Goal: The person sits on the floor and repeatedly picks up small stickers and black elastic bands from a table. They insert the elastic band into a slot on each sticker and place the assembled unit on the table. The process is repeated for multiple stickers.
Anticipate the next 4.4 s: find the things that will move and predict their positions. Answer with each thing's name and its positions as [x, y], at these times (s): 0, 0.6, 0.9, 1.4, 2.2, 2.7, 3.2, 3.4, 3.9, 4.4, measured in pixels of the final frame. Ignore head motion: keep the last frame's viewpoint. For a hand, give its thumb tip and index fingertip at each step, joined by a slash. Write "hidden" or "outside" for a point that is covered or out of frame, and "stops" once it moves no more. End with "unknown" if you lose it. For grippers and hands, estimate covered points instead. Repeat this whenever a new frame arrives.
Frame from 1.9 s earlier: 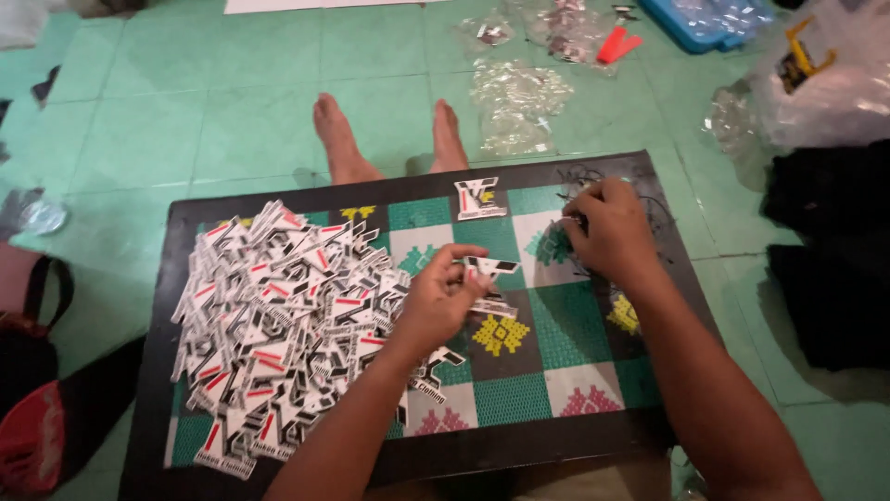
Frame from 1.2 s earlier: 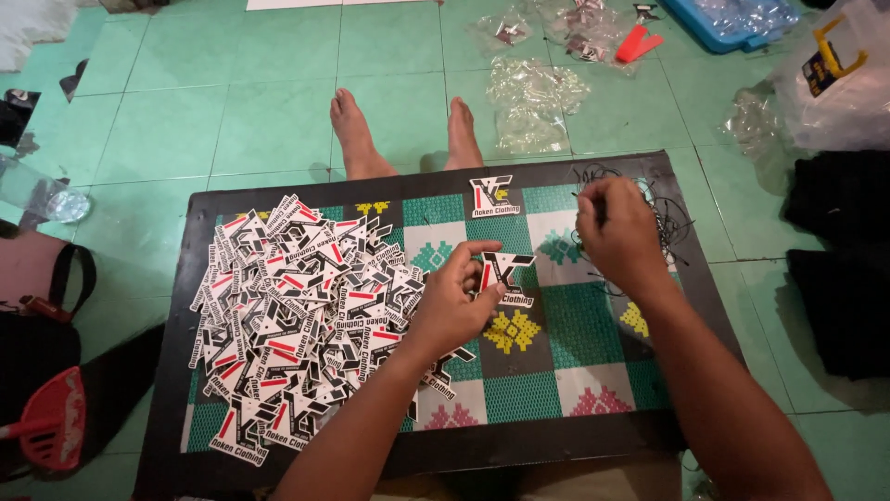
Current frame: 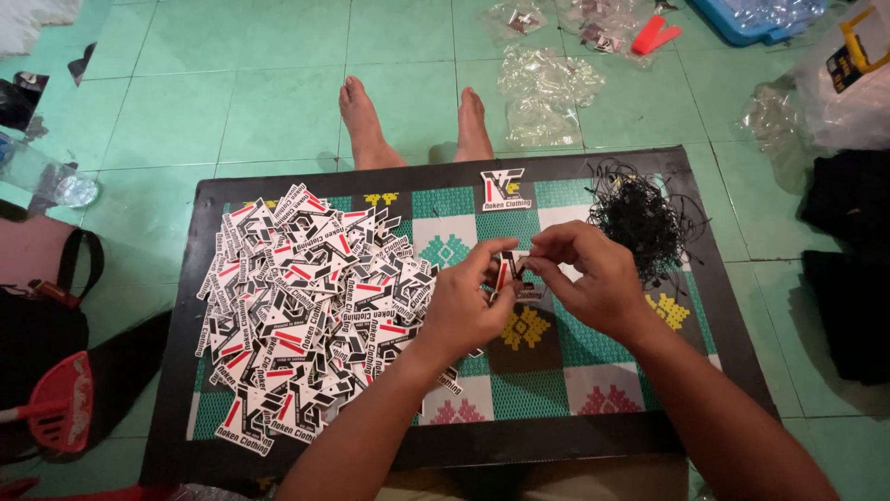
black elastic band: [521, 260] [523, 263] [523, 262] [523, 262] [516, 273] [514, 275] [548, 242] [554, 240] [540, 231] [520, 248]
left hand: [511, 288]/[521, 243] [512, 286]/[522, 240] [511, 286]/[520, 241] [512, 287]/[526, 241] [510, 285]/[506, 274] [506, 281]/[498, 278] [506, 289]/[506, 266] [510, 298]/[509, 272] [505, 281]/[496, 254] [506, 286]/[503, 259]
right hand: [530, 255]/[534, 240] [533, 257]/[535, 246] [532, 260]/[534, 245] [533, 263]/[535, 244] [527, 271]/[518, 251] [527, 278]/[520, 272] [586, 211]/[583, 204] [591, 200]/[592, 197] [566, 224]/[564, 209] [565, 239]/[524, 240]

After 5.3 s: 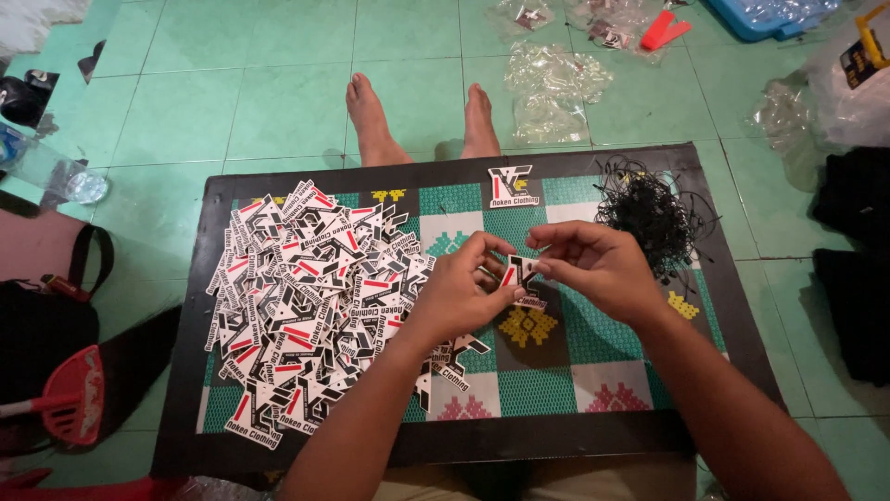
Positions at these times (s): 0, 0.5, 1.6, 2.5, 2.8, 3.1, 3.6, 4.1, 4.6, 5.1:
Noken Clothing logo sticker: [524, 280] [528, 197] [518, 190] [509, 186] stops
Noken Clothing logo sticker: hidden hidden hidden hidden hidden hidden [453, 277] [424, 275] [499, 261] [519, 249]
black elastic band: [526, 249] [526, 157] [514, 155] hidden hidden hidden hidden hidden hidden hidden
left hand: [516, 292]/[511, 253] [507, 276]/[491, 240] [514, 292]/[510, 255] [516, 292]/[514, 255] [517, 293]/[514, 257] [499, 278]/[498, 243] [386, 245]/[383, 213] [406, 238]/[398, 224] [504, 250]/[495, 247] [523, 239]/[512, 236]
right hand: [540, 269]/[536, 233] [541, 177]/[526, 134] [521, 171]/[514, 136] [514, 197]/[497, 196] [509, 198]/[499, 198] [504, 204]/[493, 191] [450, 269]/[451, 257] [445, 265]/[440, 250] [565, 256]/[564, 224] [608, 275]/[614, 267]

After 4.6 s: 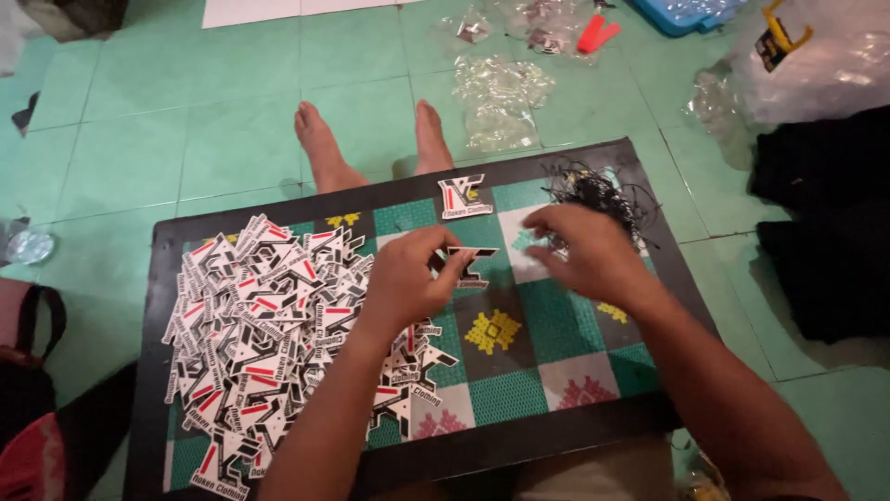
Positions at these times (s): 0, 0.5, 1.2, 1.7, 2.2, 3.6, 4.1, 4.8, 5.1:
Noken Clothing logo sticker: [466, 267] [483, 253] [484, 279] [480, 275] [480, 272] [484, 254] [480, 260] [477, 289] [477, 283]
black elastic band: hidden hidden hidden [587, 254] [584, 229] [482, 253] [482, 255] [479, 266] [473, 260]
left hand: [469, 255]/[461, 254] [485, 243]/[476, 241] [478, 295]/[475, 259] [476, 288]/[475, 255] [478, 287]/[475, 253] [481, 274]/[479, 248] [484, 275]/[483, 248] [476, 271]/[477, 266] [467, 262]/[469, 260]
right hand: [530, 254]/[525, 223] [574, 267]/[579, 259] [570, 263]/[570, 249] [574, 261]/[578, 258] [602, 212]/[592, 201] [493, 253]/[489, 234] [491, 255]/[485, 236] [486, 274]/[486, 257] [479, 290]/[477, 246]

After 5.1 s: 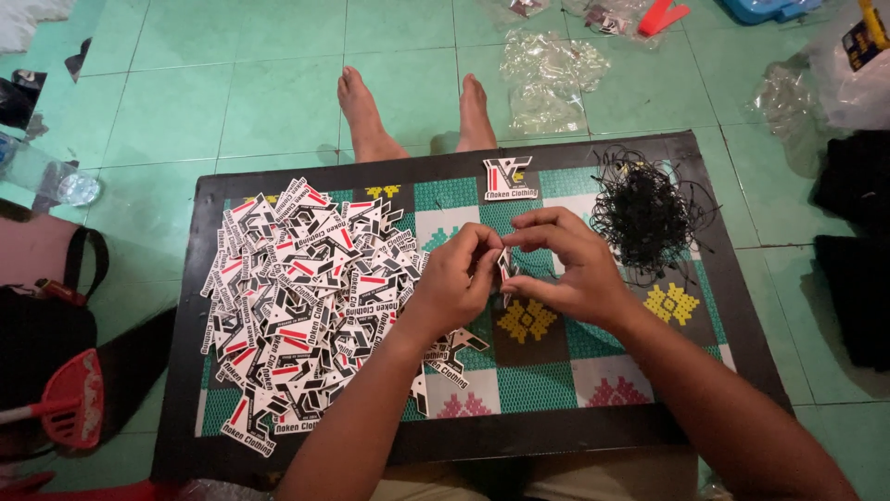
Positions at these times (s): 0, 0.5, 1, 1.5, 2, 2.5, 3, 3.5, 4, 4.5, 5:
Noken Clothing logo sticker: [503, 276] [521, 276] [520, 273] [509, 271] [492, 275] [481, 309] [495, 301] [496, 280] [503, 273] [510, 190] [506, 183]
black elastic band: [502, 250] [500, 255] [458, 227] [478, 240] [480, 244] [486, 267] [488, 256] [503, 240] [516, 218] [522, 136] [516, 134]
left hand: [496, 253]/[498, 250] [485, 240]/[493, 245] [396, 208]/[402, 206] [480, 271]/[500, 246] [476, 247]/[483, 242] [496, 253]/[491, 251] [495, 253]/[494, 237] [501, 267]/[495, 243] [502, 262]/[495, 237] [497, 266]/[480, 223] [503, 272]/[485, 227]
right hand: [505, 283]/[508, 236] [535, 245]/[524, 228] [535, 241]/[524, 229] [527, 244]/[518, 231] [521, 268]/[508, 242] [511, 299]/[488, 282] [514, 287]/[497, 271] [516, 271]/[509, 213] [523, 257]/[530, 175] [525, 175]/[533, 96] [519, 165]/[515, 101]

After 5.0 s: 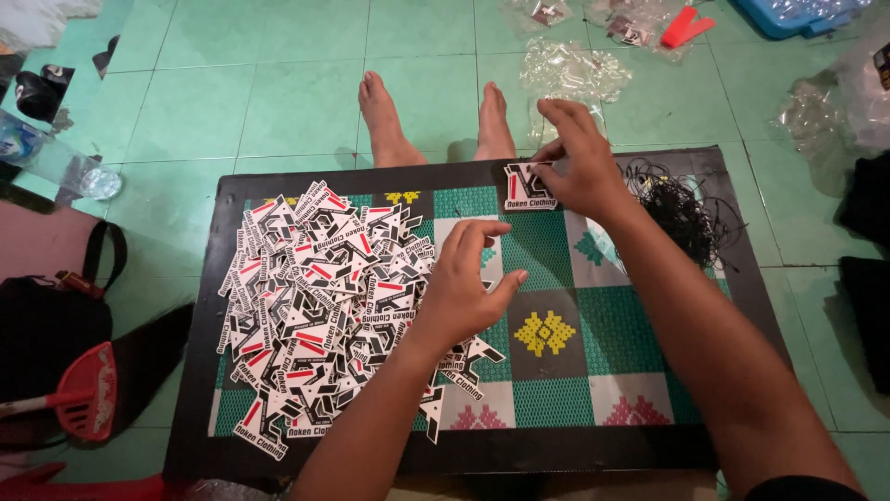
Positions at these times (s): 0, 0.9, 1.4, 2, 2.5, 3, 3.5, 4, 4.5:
left hand: [524, 275]/[508, 230] [524, 283]/[514, 235] [528, 293]/[522, 240] [498, 267]/[489, 219] [497, 263]/[487, 217] [479, 249]/[465, 205] [389, 199]/[382, 184] [399, 204]/[393, 193] [405, 207]/[400, 197]
right hand: [541, 170]/[540, 106] [535, 200]/[525, 146] [536, 206]/[511, 151] [534, 213]/[504, 174] [531, 208]/[511, 188] [527, 210]/[508, 192] [453, 285]/[452, 269] [437, 270]/[432, 251] [447, 255]/[446, 244]

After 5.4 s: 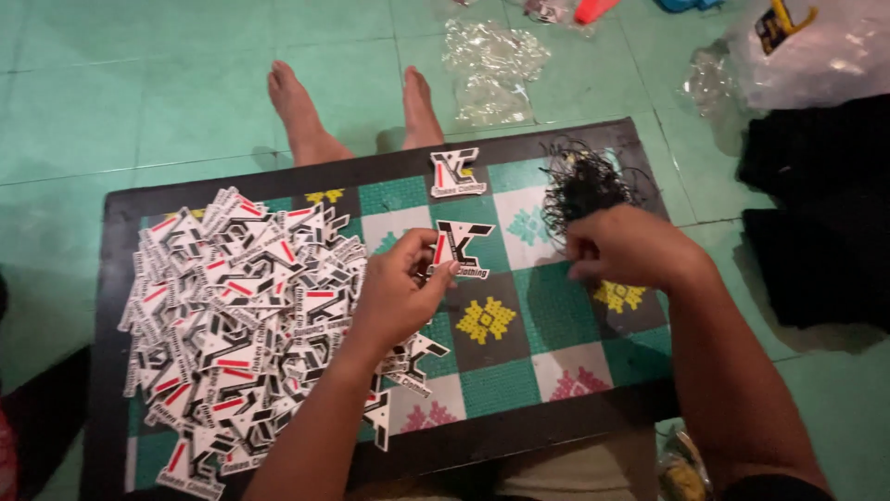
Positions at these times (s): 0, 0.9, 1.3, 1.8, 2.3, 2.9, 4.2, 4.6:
Noken Clothing logo sticker: [462, 250] [469, 258] [480, 264] [483, 268] [490, 266] [483, 272] [483, 269] [490, 284]
black elastic band: hidden [574, 247] [505, 248] [498, 253] [498, 259] [491, 266] [508, 228] [495, 249]
left hand: [452, 268]/[448, 246] [465, 275]/[456, 251] [476, 279]/[472, 255] [482, 282]/[480, 258] [483, 277]/[495, 262] [475, 281]/[488, 265] [471, 286]/[470, 265] [486, 301]/[485, 276]
right hand: [576, 275]/[581, 262] [578, 257]/[581, 247] [518, 257]/[518, 244] [509, 256]/[507, 246] [510, 255]/[503, 247] [503, 269]/[493, 259] [536, 220]/[527, 198] [500, 276]/[491, 242]

